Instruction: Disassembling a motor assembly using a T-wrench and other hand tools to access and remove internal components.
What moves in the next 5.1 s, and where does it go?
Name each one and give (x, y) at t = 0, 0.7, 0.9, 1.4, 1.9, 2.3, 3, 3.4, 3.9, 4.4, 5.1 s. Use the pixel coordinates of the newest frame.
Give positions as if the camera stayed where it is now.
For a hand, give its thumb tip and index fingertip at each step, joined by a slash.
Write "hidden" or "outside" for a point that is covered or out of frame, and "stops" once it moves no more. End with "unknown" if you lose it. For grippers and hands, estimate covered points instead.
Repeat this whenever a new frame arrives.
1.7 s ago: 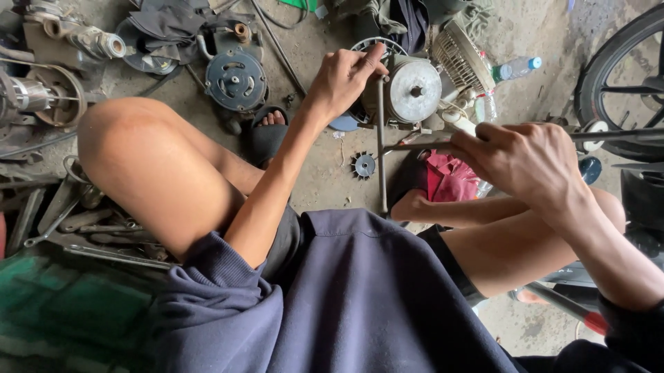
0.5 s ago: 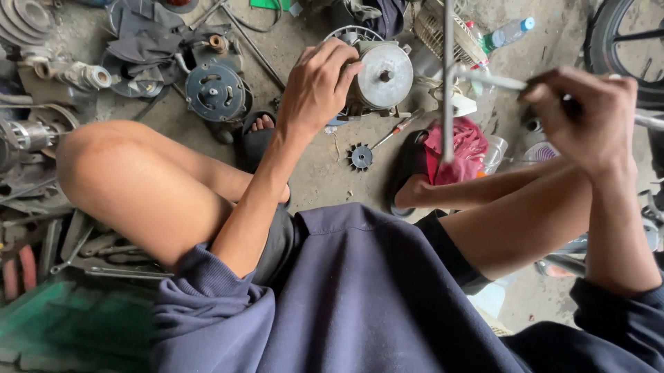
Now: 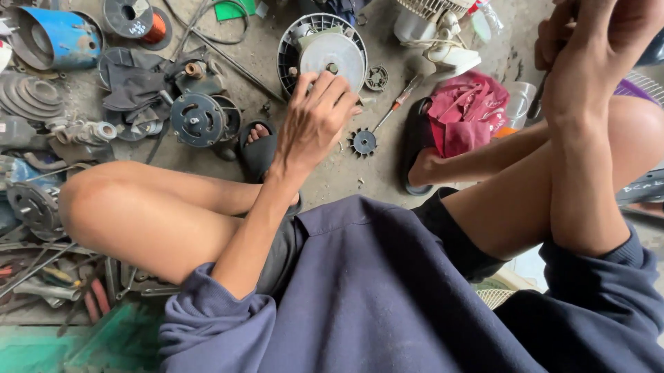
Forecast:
metal T-handle socket wrench: (539, 98) (504, 57) (493, 44) (434, 110) (446, 105) (439, 119) (442, 145) (449, 141) (447, 141) (456, 120) (440, 127)
electric motor with round silver end cover: (330, 62) (331, 60) (332, 65) (326, 71) (326, 77) (328, 75) (326, 70) (323, 66) (320, 64) (316, 63) (305, 55)
left hand: (352, 102)/(354, 98) (355, 106)/(353, 83) (359, 121)/(334, 50) (341, 103)/(287, 67) (343, 110)/(294, 69) (340, 104)/(292, 69) (338, 98)/(291, 60) (337, 94)/(288, 56) (334, 88)/(290, 49) (326, 85)/(285, 44) (314, 83)/(278, 49)
right hand: outside (532, 22)/(513, 39) (487, 57)/(481, 39) (431, 115)/(427, 106) (434, 114)/(445, 118) (421, 131)/(428, 129) (404, 174)/(387, 156) (403, 176)/(389, 158) (403, 168)/(388, 155) (399, 138)/(393, 134) (380, 144)/(377, 145)

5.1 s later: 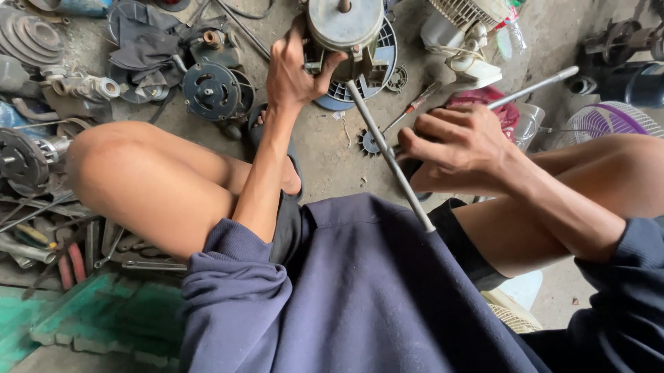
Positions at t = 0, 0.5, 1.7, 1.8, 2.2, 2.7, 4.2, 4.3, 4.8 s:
metal T-handle socket wrench: (472, 116) (493, 53) (441, 78) (446, 69) (449, 64) (423, 73) (425, 65) (409, 68) (405, 63)
left hand: (348, 55)/(316, 15) (348, 47)/(317, 7) outside outside outside (333, 1)/outside (327, 3)/outside (326, 4)/outside (351, 8)/outside
right hand: (407, 126)/(405, 126) (464, 45)/(468, 20) outside/(443, 6) outside/(461, 0) outside outside/(410, 8) outside/(428, 14) outside/(392, 21) outside

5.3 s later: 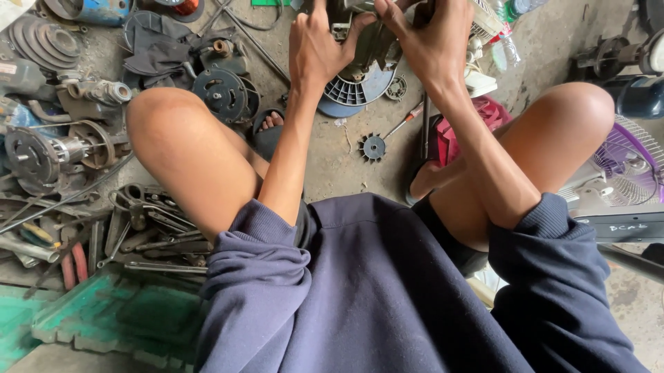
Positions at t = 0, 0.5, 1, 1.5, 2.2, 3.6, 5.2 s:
metal T-handle socket wrench: (427, 67) (447, 62) (452, 51) (451, 48) (464, 50) (438, 46) hidden
electric motor with round silver end cover: (365, 31) (363, 23) (374, 30) (373, 30) (357, 42) (347, 31) (385, 46)
left hand: (376, 18)/outside (369, 30)/outside (375, 57)/(335, 5) (374, 58)/(332, 7) (353, 72)/(325, 19) (318, 49)/(319, 51) (414, 80)/outside
right hand: (376, 3)/outside outside (409, 0)/outside (412, 4)/outside outside (397, 4)/(408, 4) unknown

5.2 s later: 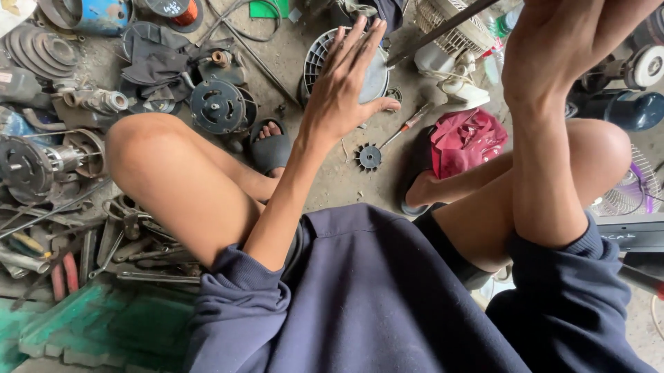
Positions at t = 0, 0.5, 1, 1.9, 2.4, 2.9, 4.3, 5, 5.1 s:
metal T-handle socket wrench: hidden (443, 32) (444, 39) (436, 38) (450, 38) (468, 47) (505, 27) (437, 83) (444, 52)
electric motor with round silver end cover: (367, 75) (367, 75) (345, 67) (362, 76) (354, 74) (345, 73) (351, 72) (359, 66) (359, 68)
left hand: (397, 106)/(380, 24) (395, 91)/(388, 38) (406, 72)/(409, 43) (397, 69)/(399, 51) (395, 69)/(398, 52) (395, 70)/(397, 54) (406, 70)/(401, 53) (401, 74)/(407, 59) (408, 73)/(404, 56)

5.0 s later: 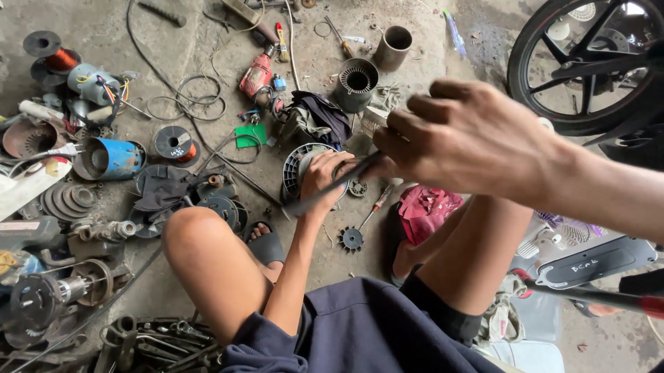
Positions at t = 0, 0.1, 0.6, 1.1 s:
metal T-handle socket wrench: (368, 164) (366, 146) (359, 136) (368, 134)
right hand: (393, 144)/(392, 124) (368, 149)/(420, 156) (430, 123)/(366, 127) (369, 100)/(412, 123)

